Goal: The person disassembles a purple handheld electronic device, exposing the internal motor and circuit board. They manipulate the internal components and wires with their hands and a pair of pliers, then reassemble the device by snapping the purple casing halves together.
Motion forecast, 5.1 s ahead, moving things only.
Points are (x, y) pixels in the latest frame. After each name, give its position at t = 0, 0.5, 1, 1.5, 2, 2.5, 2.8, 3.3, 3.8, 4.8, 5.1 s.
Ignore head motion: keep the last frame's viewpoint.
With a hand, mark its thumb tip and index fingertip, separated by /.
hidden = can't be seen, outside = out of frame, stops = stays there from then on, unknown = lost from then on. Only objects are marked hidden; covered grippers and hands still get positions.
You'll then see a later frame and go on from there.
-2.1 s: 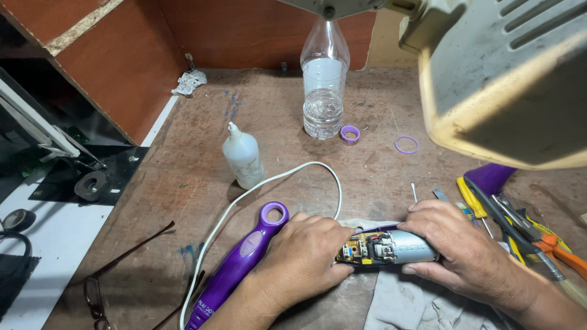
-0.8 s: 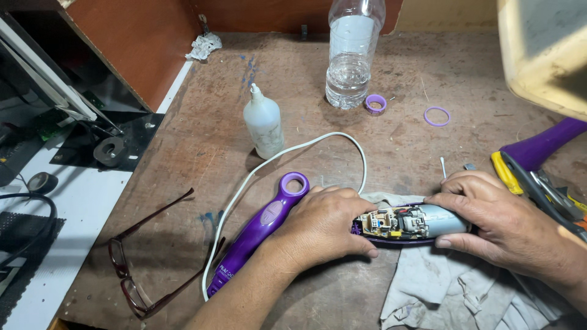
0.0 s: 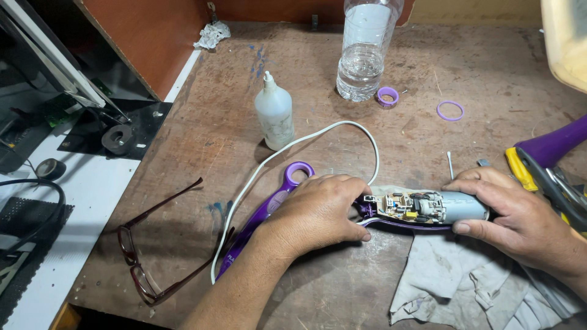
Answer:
left hand: (366, 241)/(368, 202) (366, 241)/(362, 207) (355, 216)/(355, 210) (361, 210)/(362, 209) (365, 210)/(365, 205) (364, 206)/(374, 199) (365, 207)/(375, 200) (366, 209)/(375, 203) (368, 209)/(375, 208) (371, 230)/(367, 198) (371, 230)/(358, 211)
right hand: (457, 228)/(446, 193) (457, 234)/(446, 193) (457, 228)/(446, 194) (456, 228)/(447, 191) (453, 231)/(443, 195) (448, 231)/(438, 198) (446, 235)/(438, 197) (449, 235)/(441, 198) (448, 238)/(444, 199) (451, 231)/(442, 194) (453, 232)/(441, 194)

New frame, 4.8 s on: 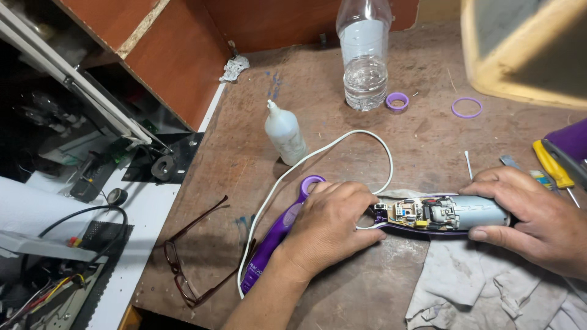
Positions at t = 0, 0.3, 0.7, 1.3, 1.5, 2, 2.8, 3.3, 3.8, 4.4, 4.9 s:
purple device body with exposed motor and circuit board: (433, 215) (431, 217) (431, 217) (425, 217) (424, 216) (423, 221) (446, 223) (445, 224) (441, 226) (437, 226) (445, 238)
left hand: (381, 238)/(375, 206) (382, 238)/(368, 219) (383, 245)/(366, 219) (378, 245)/(379, 206) (375, 243)/(377, 204) (436, 254)/(429, 201) (474, 247)/(460, 206) (475, 245)/(465, 205) (479, 259)/(458, 208) (472, 262)/(463, 214) (452, 265)/(439, 232)
right hand: (475, 236)/(462, 196) (477, 236)/(461, 196) (473, 236)/(457, 197) (505, 241)/(495, 190) (504, 236)/(492, 194) (483, 247)/(485, 202) (477, 251)/(485, 218) (479, 247)/(488, 221) (483, 241)/(467, 221) (464, 244)/(452, 215) (500, 264)/(477, 216)

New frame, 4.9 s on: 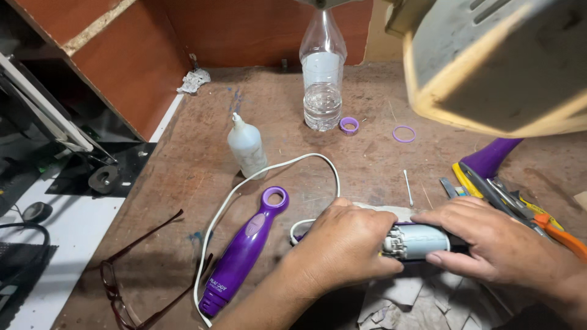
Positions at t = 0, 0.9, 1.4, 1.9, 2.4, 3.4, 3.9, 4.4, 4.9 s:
purple device body with exposed motor and circuit board: (390, 242) (385, 255) (389, 249) (384, 245) (383, 245) (381, 248) (384, 252) stops
small purple knob: hidden (299, 247) (294, 251) (303, 253) (318, 278) (349, 278) (352, 250) (355, 250) (364, 251)
left hand: (396, 264)/(385, 236) (316, 267)/(322, 233) (288, 241)/(292, 231) (302, 264)/(295, 250) (324, 286)/(321, 273) (350, 283)/(344, 278) (344, 254)/(356, 237) (347, 252)/(352, 244) (362, 250)/(360, 246)
right hand: (432, 262)/(414, 222) (412, 286)/(396, 232) (402, 270)/(391, 233) (401, 270)/(391, 232) (399, 269)/(390, 231) (397, 275)/(387, 235) (396, 279)/(389, 235) (393, 283)/(386, 239) (392, 284)/(389, 241)

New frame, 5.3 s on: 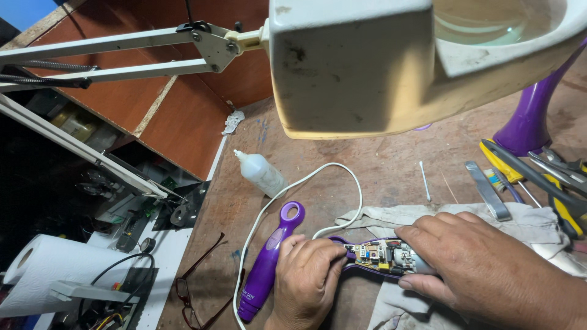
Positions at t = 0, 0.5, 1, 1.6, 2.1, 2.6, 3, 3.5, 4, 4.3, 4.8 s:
purple device body with exposed motor and circuit board: (387, 257) (387, 258) (388, 259) (397, 261) (399, 266) (397, 263) (382, 262) (380, 263) (380, 260) stops
small purple knob: (349, 255) (349, 254) (345, 259) (339, 259) (334, 259) (335, 262) hidden hidden hidden hidden hidden
left hand: (346, 255)/(343, 252) (345, 257)/(341, 257) (346, 266)/(343, 249) (338, 266)/(331, 261) (339, 265)/(336, 254) (339, 270)/(339, 254) (346, 284)/(334, 265) (347, 297)/(340, 270) (349, 281)/(338, 271) (350, 279)/(338, 271) (346, 272)/(340, 268)
right hand: (401, 288)/(398, 243) (401, 290)/(398, 243) (404, 292)/(397, 240) (416, 292)/(402, 238) (420, 297)/(401, 238) (416, 291)/(397, 235) (416, 295)/(394, 236) (414, 296)/(398, 241) (428, 284)/(410, 240) (434, 286)/(415, 239) (447, 279)/(424, 231)

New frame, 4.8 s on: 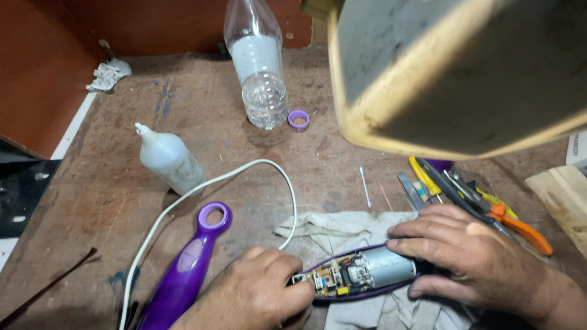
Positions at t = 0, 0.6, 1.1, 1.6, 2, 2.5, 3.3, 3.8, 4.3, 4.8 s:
purple device body with exposed motor and circuit board: (347, 275) (347, 277) (346, 285) (292, 302) stops
purple casing half with ring end: (182, 277) (182, 277) (182, 277) (181, 279) (187, 256) (241, 266) (373, 201) (404, 189) (423, 175) (408, 215)
small curved black rubber strip: hidden hidden hidden hidden hidden hidden outside outside (172, 311) (410, 289)
left hand: (299, 292)/(294, 289) (307, 307)/(301, 292) (314, 329)/(294, 285) (186, 301)/(168, 291) (193, 292)/(173, 247) (279, 322)/(252, 258) (388, 240)/(379, 237) (355, 258)/(358, 242) (186, 316)/(163, 313) (398, 284)/(384, 273)
right hand: (410, 294)/(392, 246) (399, 293)/(384, 262) (393, 306)/(373, 249) (408, 267)/(393, 211) (415, 257)/(401, 201) (465, 257)/(452, 202) (436, 301)/(428, 216) (452, 254)/(418, 198) (405, 206)/(364, 200) (455, 214)/(402, 229)

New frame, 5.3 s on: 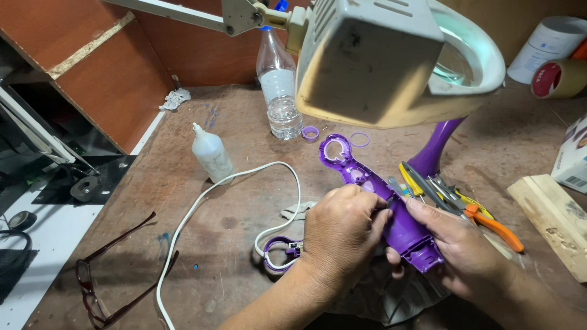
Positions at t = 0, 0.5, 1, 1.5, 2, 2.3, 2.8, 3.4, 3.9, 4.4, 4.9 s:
small curved black rubber strip: (389, 202) (387, 198) (385, 194) (373, 201) (378, 202) (379, 203) (377, 204) (377, 205) (377, 206) (378, 208) hidden
left hand: (391, 212)/(377, 211) (386, 204)/(371, 210) (374, 212)/(386, 185) (372, 207)/(376, 196) (378, 207)/(372, 206) (380, 208)/(375, 208) (378, 208)/(366, 211) (378, 211)/(365, 214) (378, 211)/(368, 202) (357, 241)/(365, 222) (364, 236)/(379, 205)
right hand: (409, 201)/(382, 221) (407, 198)/(387, 224) (411, 196)/(383, 206) (405, 200)/(380, 218) (400, 205)/(375, 221) (401, 207)/(376, 219) (401, 208)/(378, 224) (401, 209)/(378, 222) (408, 204)/(377, 215) stops

